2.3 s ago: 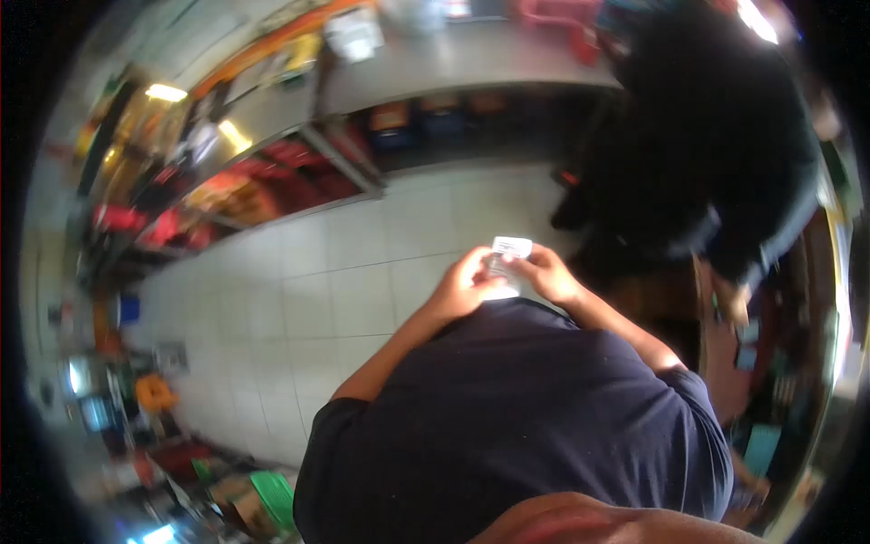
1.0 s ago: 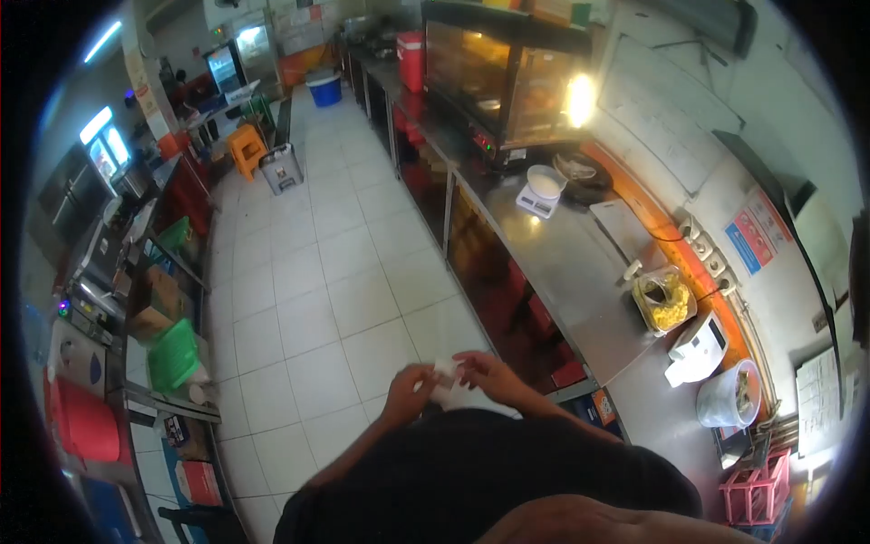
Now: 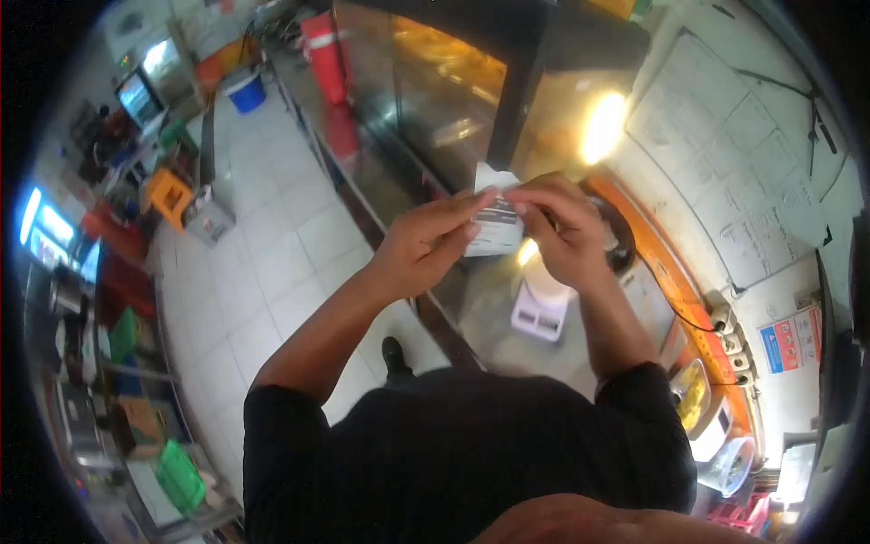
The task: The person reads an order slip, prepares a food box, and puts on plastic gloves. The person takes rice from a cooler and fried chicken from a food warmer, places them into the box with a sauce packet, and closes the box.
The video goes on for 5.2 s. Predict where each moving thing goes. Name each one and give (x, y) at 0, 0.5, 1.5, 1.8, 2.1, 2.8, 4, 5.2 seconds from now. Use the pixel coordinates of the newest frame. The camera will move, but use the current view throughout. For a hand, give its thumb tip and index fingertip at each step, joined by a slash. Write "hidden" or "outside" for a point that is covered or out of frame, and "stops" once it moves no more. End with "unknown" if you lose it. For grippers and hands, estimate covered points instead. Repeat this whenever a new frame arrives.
white paper order slip: (495, 215) (507, 10) (522, 17) (513, 8) (511, 4) outside (551, 13) hidden
left hand: (473, 230)/(493, 194) outside outside outside outside outside (532, 362)/(550, 338) (472, 447)/(504, 453)
right hand: (526, 213)/(515, 196) outside outside outside outside (729, 145)/(763, 126) (551, 442)/(555, 437) (383, 468)/(389, 467)

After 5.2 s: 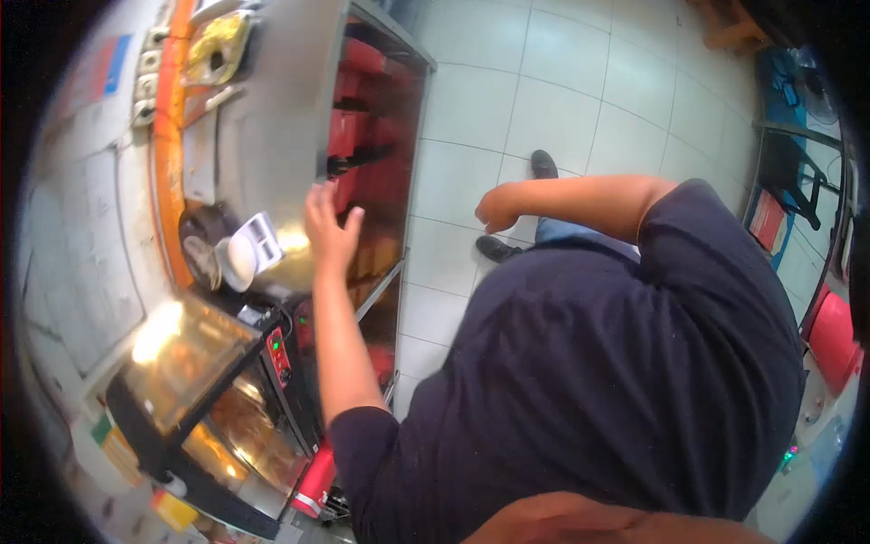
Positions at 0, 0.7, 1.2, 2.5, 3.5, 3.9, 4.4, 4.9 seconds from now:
stack of red food boxes: (347, 143) (347, 143) (309, 118) (369, 91) (373, 107) (120, 39) hidden hidden
left hand: (357, 212)/(329, 186) (324, 165)/(327, 150) (318, 186)/(322, 172) (310, 192)/(310, 177) (317, 166)/(310, 150) (323, 197)/(304, 175) unknown
right hand: (490, 233)/(491, 222) (337, 143)/(350, 139) (292, 142)/(294, 146) (406, 113)/(397, 114) (473, 67)/(446, 75) outside unknown

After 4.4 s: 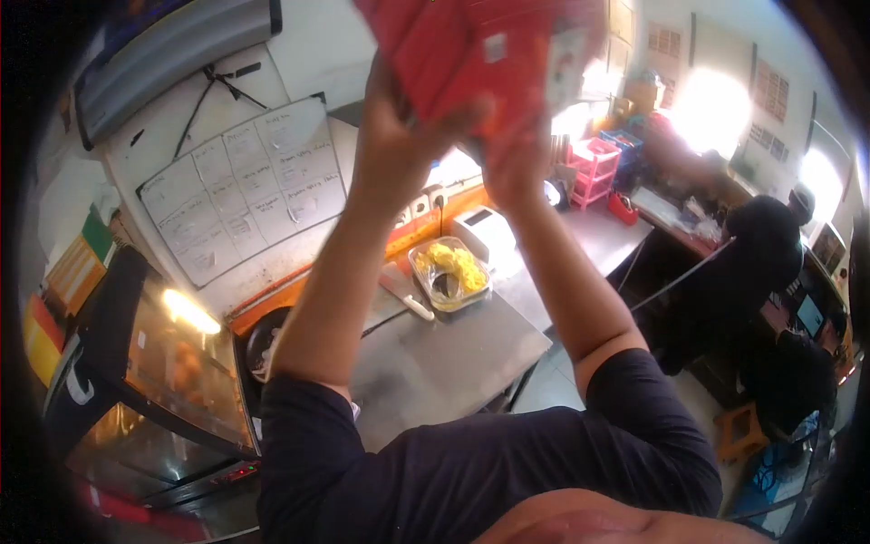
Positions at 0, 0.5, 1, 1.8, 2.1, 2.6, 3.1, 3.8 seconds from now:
stack of red food boxes: (476, 61) (433, 92) (382, 85) stops
single red food box: hidden hidden hidden (382, 112) (399, 88) (459, 368) (403, 402) (376, 402)
left hand: (477, 102)/(409, 38) (354, 112)/(354, 94) (424, 153)/(414, 124) (455, 145)/(453, 127) (434, 136)/(433, 132) (206, 383)/(169, 357) outside unknown
right hand: (536, 112)/(515, 86) (512, 71)/(502, 71) (429, 134)/(422, 116) (421, 88)/(438, 92) (466, 42)/(467, 35) (467, 346)/(470, 338) (413, 382)/(399, 354) (334, 418)/(332, 407)

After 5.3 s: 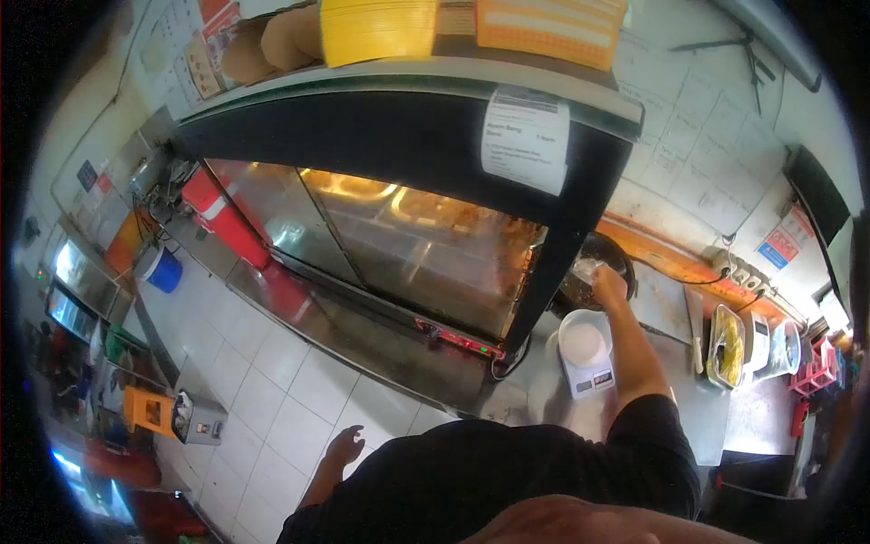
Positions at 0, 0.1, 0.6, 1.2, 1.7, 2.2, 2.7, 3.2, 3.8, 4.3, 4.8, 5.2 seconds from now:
clear plastic glove: (587, 271) (588, 275) (496, 380) (445, 375) (415, 378) (436, 372) (360, 346) (369, 330) (351, 359) (368, 437) (277, 453) (184, 450)
left hand: (364, 441)/(362, 428) (376, 432)/(376, 419) (494, 408)/(499, 390) (445, 397)/(447, 393) (416, 388)/(417, 385) (417, 374)/(418, 369) (349, 363)/(344, 351) (383, 359)/(384, 338) (347, 355)/(367, 335) (343, 422)/(357, 402) (260, 455)/(263, 424) (173, 453)/(185, 422)
right hand: (596, 276)/(598, 279) (599, 281)/(600, 282) (502, 398)/(498, 398) (462, 407)/(459, 403) (435, 401)/(435, 399) outside (409, 358)/(407, 336) (400, 366)/(388, 358) (393, 404)/(383, 401) (425, 449)/(422, 449) (331, 491)/(324, 489) (224, 478)/(221, 477)

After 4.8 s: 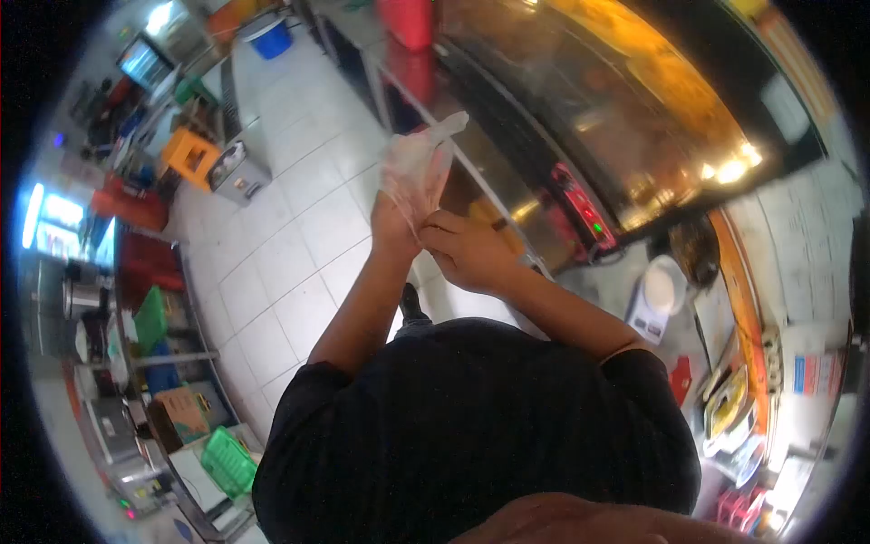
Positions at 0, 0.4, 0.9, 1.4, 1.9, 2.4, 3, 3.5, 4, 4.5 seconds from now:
clear plastic glove: (419, 166) (264, 147) (269, 72) (303, 4) outside outside outside outside outside outside
left hand: (381, 165)/(406, 139) (233, 149)/(269, 126) (240, 68)/(257, 59) (282, 3)/outside outside outside outside outside outside outside
right hand: (431, 247)/(424, 242) (284, 193)/(279, 191) (289, 92)/(287, 90) outside outside outside outside outside outside outside

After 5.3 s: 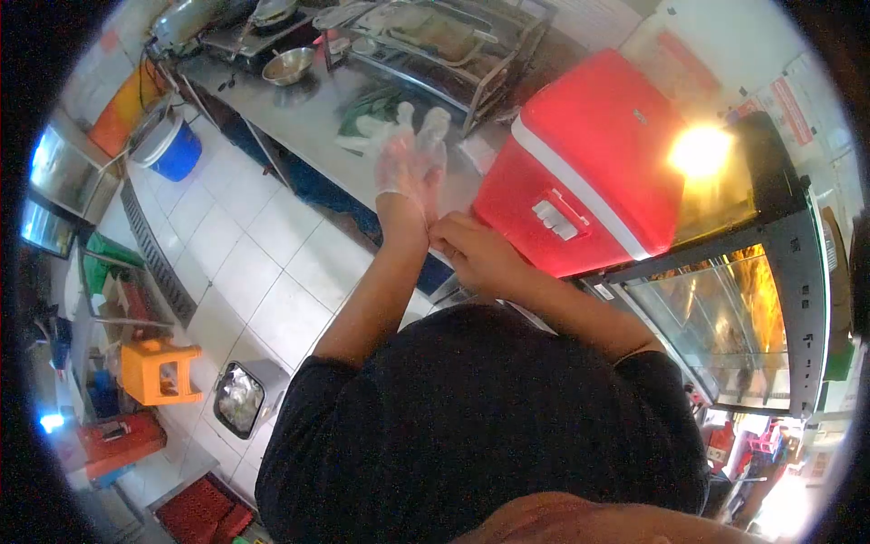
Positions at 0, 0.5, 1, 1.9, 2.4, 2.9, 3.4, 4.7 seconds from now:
clear plastic glove: (408, 156) (436, 144) (423, 144) (495, 77) (510, 88) (510, 85) (510, 83) (704, 244)
red cooler lid: (605, 147) (605, 147) (605, 147) (611, 139) (584, 81) (514, 31) (494, 14) (664, 125)
wrapped white rice portion: hidden hidden hidden hidden (592, 161) (592, 161) (584, 167) (696, 409)
left hand: (398, 147)/(403, 130) (383, 118)/(435, 92) (470, 166)/(478, 128) (512, 43)/(537, 50) (536, 61)/(539, 51) (544, 55)/(498, 12) (539, 51)/(490, 11) (720, 248)/(736, 222)
right hand: (440, 248)/(432, 240) (428, 244)/(422, 235) (465, 201)/(469, 179) (654, 230)/(680, 213) (769, 110)/(781, 80) (587, 128)/(594, 118) (568, 169)/(574, 156) (687, 377)/(669, 362)

